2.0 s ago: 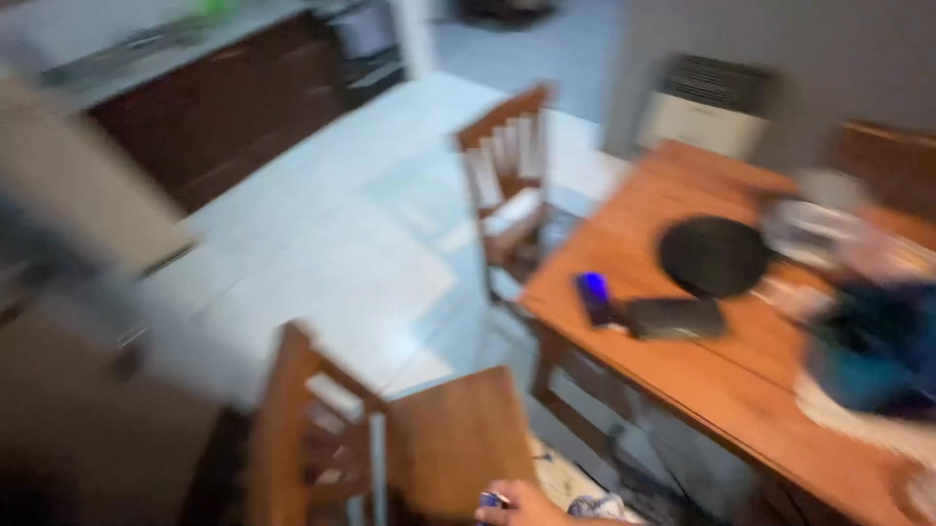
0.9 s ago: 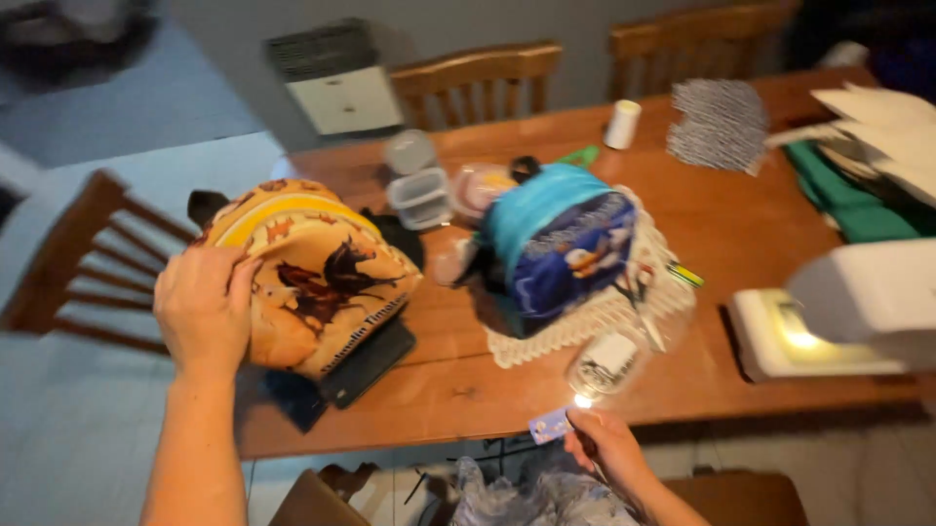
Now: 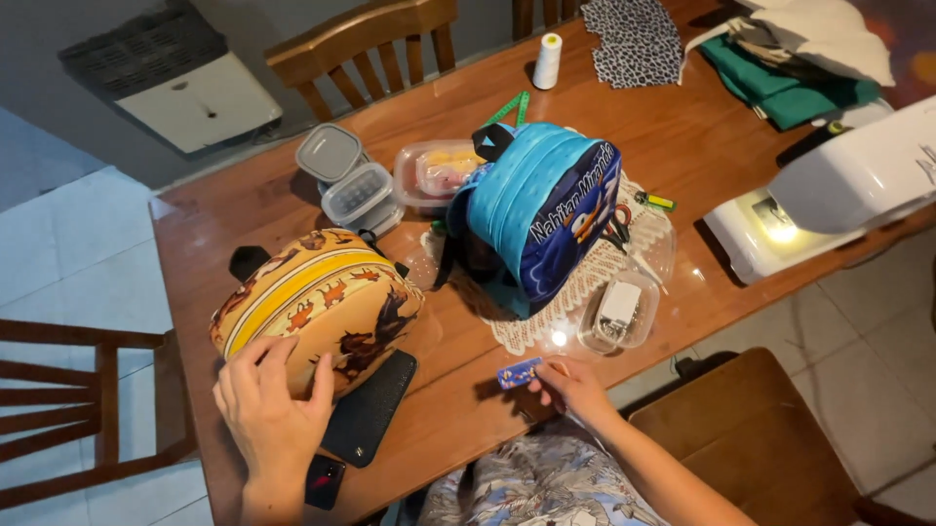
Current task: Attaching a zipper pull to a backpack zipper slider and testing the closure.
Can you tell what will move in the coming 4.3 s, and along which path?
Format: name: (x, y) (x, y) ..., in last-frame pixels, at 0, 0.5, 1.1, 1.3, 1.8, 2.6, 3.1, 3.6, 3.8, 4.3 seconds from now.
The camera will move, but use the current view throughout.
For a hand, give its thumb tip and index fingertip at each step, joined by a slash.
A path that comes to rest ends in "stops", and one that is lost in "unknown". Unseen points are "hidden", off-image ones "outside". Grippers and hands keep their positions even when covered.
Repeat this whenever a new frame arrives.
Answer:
white-backed orange zipper pull tag: (556, 368) (546, 354) stops
small metal clip: hidden hidden hidden hidden hidden (630, 309) (625, 310) (594, 324) (627, 325) (647, 336)
left hand: (320, 354)/(289, 340) (339, 392)/(321, 380) (490, 397)/(485, 390) (529, 396)/(526, 391) (545, 374)/(537, 363) (633, 315)/(623, 314) (628, 317)/(620, 317) (609, 325)/(608, 316) (624, 324)/(623, 317) (647, 334)/(646, 331)
right hand: (538, 365)/(535, 387) (553, 356)/(542, 349) (598, 347)/(590, 341) (624, 326)/(618, 319) (624, 322)/(630, 322) (639, 309)/(633, 310) (639, 315)/(637, 317) (636, 327)/(631, 318) (628, 333)/(624, 317) (652, 339)/(648, 334)

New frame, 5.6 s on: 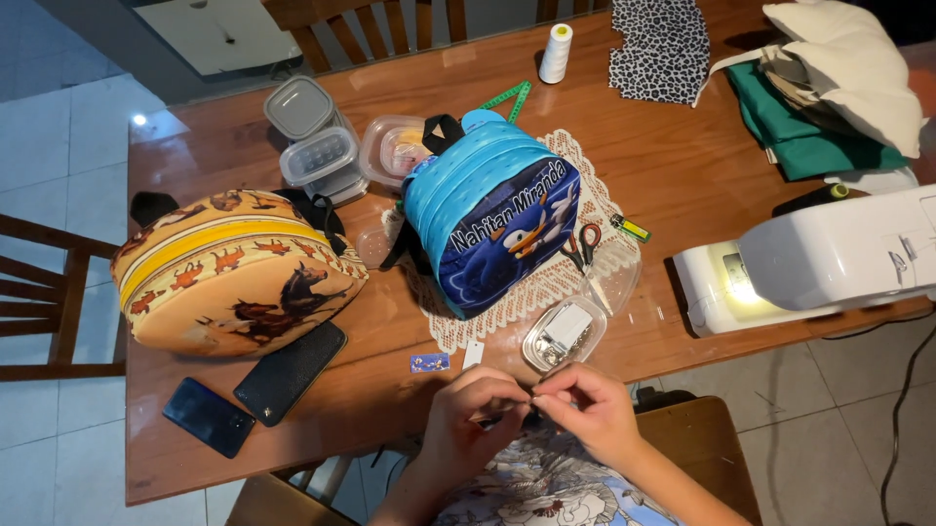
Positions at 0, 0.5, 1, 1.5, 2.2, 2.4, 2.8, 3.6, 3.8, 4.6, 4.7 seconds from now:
white-backed orange zipper pull tag: (472, 355) (472, 355) (472, 355) (472, 355) (472, 355) (472, 355) (472, 355) (475, 352) (477, 356) (415, 405) (419, 414)
small metal clip: (531, 400) (523, 398) (509, 402) (509, 416) (510, 422) (502, 421) (486, 411) (416, 419) (403, 415) (417, 430) (417, 434)
left hand: (527, 410)/(526, 401) (518, 405)/(519, 399) (500, 406)/(499, 404) (506, 406)/(506, 399) (497, 426)/(506, 426) (494, 427)/(495, 428) (477, 410)/(474, 429) (414, 423)/(412, 429) (400, 425)/(393, 429) (414, 444)/(397, 444) (408, 448)/(396, 447)
right hand: (538, 400)/(537, 393) (528, 401)/(528, 394) (517, 406)/(521, 406) (514, 430)/(515, 424) (515, 414)/(513, 416) (509, 414)/(505, 415) (497, 400)/(489, 415) (477, 365)/(483, 331) (478, 376)/(489, 336) (445, 391)/(421, 385) (457, 386)/(427, 395)

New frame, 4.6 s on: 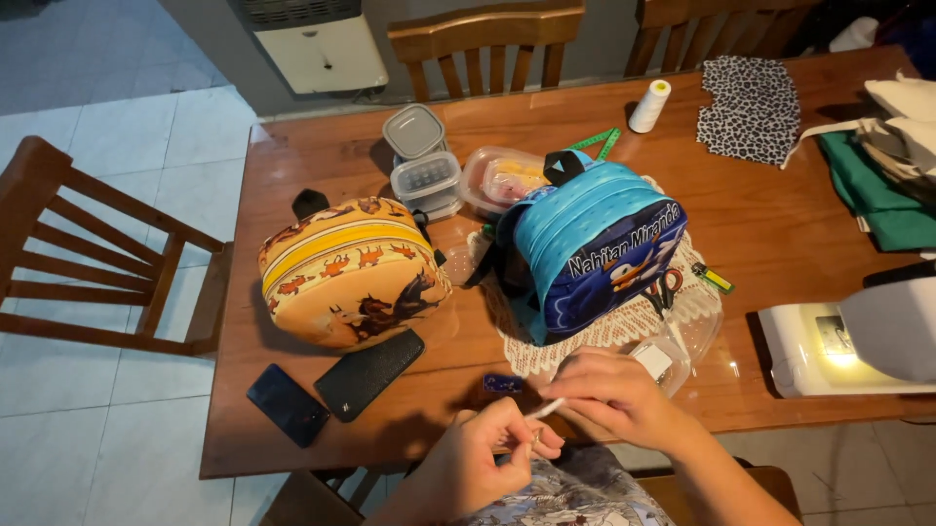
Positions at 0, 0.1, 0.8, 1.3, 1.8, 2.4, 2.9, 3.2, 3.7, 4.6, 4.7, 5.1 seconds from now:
blue printed zipper pull tag: (502, 383) (502, 383) (502, 383) (502, 383) (496, 379) (482, 416) (516, 427) (509, 431) (516, 422) (514, 435) (512, 432) (501, 429)
white-backed orange zipper pull tag: (546, 409) (554, 417) (559, 436) (548, 377) hidden hidden hidden hidden hidden hidden hidden hidden
small metal clip: (535, 435) (536, 439) (545, 450) (475, 409) (462, 420) (488, 434) (498, 445) (498, 438) (504, 439) (500, 448) (498, 445) (481, 408)
left hand: (529, 449)/(517, 446) (525, 452)/(518, 448) (526, 456)/(530, 448) (471, 424)/(463, 427) (458, 432)/(450, 438) (476, 451)/(473, 446) (481, 457)/(481, 457) (484, 452)/(477, 463) (490, 451)/(483, 458) (498, 439)/(503, 442) (494, 430)/(499, 438) (478, 394)/(485, 404)
right hand: (566, 401)/(545, 392) (583, 398)/(552, 403) (609, 433)/(564, 423) (555, 375)/(552, 368) (507, 388)/(507, 372) (512, 406)/(493, 391) (508, 421)/(501, 418) (502, 426)/(496, 427) (506, 416)/(502, 419) (510, 439)/(509, 412) (511, 439)/(509, 408) (505, 436)/(509, 416)

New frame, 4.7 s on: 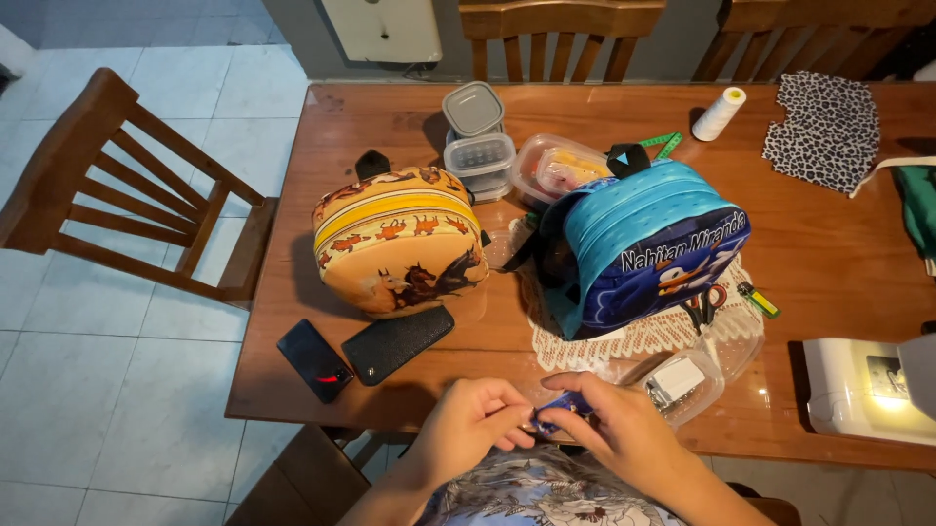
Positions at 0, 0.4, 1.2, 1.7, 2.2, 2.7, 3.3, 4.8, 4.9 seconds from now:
blue printed zipper pull tag: (560, 411) (545, 422) hidden (721, 453) (709, 401) hidden hidden (701, 408) (683, 421)
small metal clip: (532, 425) (522, 385) (541, 375) (540, 400) (534, 380) (541, 390) (543, 403) (546, 371) (545, 376)
left hand: (530, 410)/(533, 419) (520, 372)/(526, 383) (542, 386)/(538, 391) (538, 395)/(515, 417) (530, 389)/(529, 395) (538, 403)/(532, 407) (551, 422)/(537, 426) (535, 375)/(548, 371) (537, 381)/(547, 374)
right hand: (549, 421)/(550, 390) (543, 417)/(551, 397) (569, 409)/(567, 395) (564, 433)/(558, 414) (568, 428)/(562, 409) (572, 402)/(568, 387) (573, 416)/(566, 395) (556, 374)/(548, 351) (556, 377)/(549, 362)

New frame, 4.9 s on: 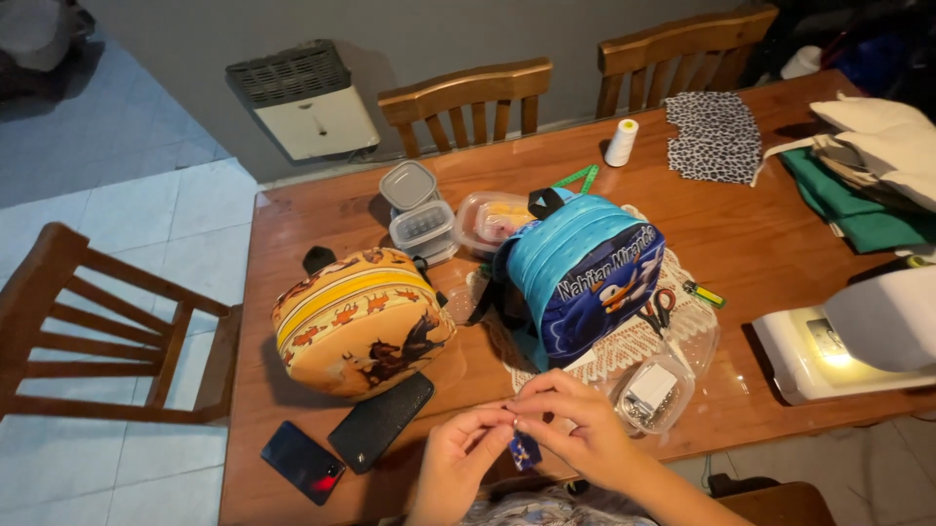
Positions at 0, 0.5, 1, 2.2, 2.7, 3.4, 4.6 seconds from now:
blue Sonic backpack: (581, 278) (581, 278) (576, 279) (637, 280) (626, 278) (548, 357) (573, 318)
blue printed zipper pull tag: (524, 450) (535, 438) (601, 421) (708, 391) (695, 373) (619, 467) (603, 430)
small metal clip: (515, 424) (544, 423) (606, 395) (700, 370) hidden hidden hidden
left hand: (511, 430)/(519, 421) (530, 441)/(529, 435) (532, 270)/(500, 239) (577, 243)/(579, 227) (489, 268)/(498, 269) (463, 317)/(454, 284) (512, 325)/(526, 319)
right hand: (521, 422)/(512, 409) (552, 422)/(550, 418) (616, 396)/(611, 395) (710, 369)/(705, 366) (696, 354)/(697, 356) (605, 469)/(609, 470) (580, 433)/(584, 437)

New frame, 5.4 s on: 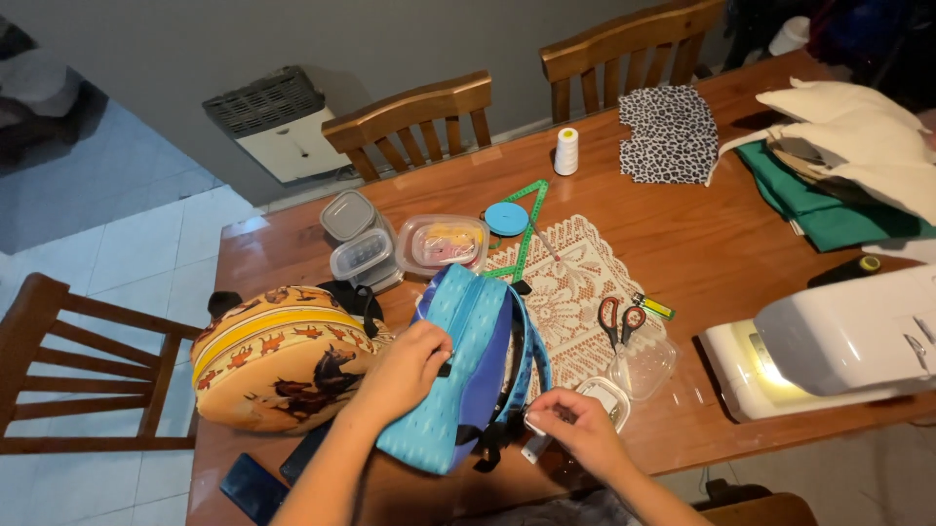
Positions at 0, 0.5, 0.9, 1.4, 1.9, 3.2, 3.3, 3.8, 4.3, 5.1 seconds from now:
blue Sonic backpack: (456, 368) (446, 413) (425, 411) (423, 413) (423, 413) (418, 413) (417, 414) (416, 415) (422, 417) (428, 416)
blue printed zipper pull tag: (537, 444) (470, 431) (464, 420) (460, 422) (463, 422) (467, 424) (468, 425) (458, 429) (467, 433) (462, 436)
left hand: (443, 353)/(446, 358) (438, 409)/(439, 405) (430, 408)/(433, 402) (432, 406)/(437, 401) (435, 404)/(438, 403) (438, 406)/(439, 403) (437, 406)/(438, 403) (434, 409)/(434, 407) (442, 412)/(442, 410) (446, 413)/(443, 412)
right hand: (529, 417)/(529, 418) (468, 408)/(463, 399) (459, 399)/(459, 391) (453, 392)/(453, 399) (456, 391)/(452, 386) (451, 392)/(455, 396) (454, 391)/(457, 396) (447, 396)/(443, 392) (452, 398)/(453, 397) (453, 399)/(458, 401)

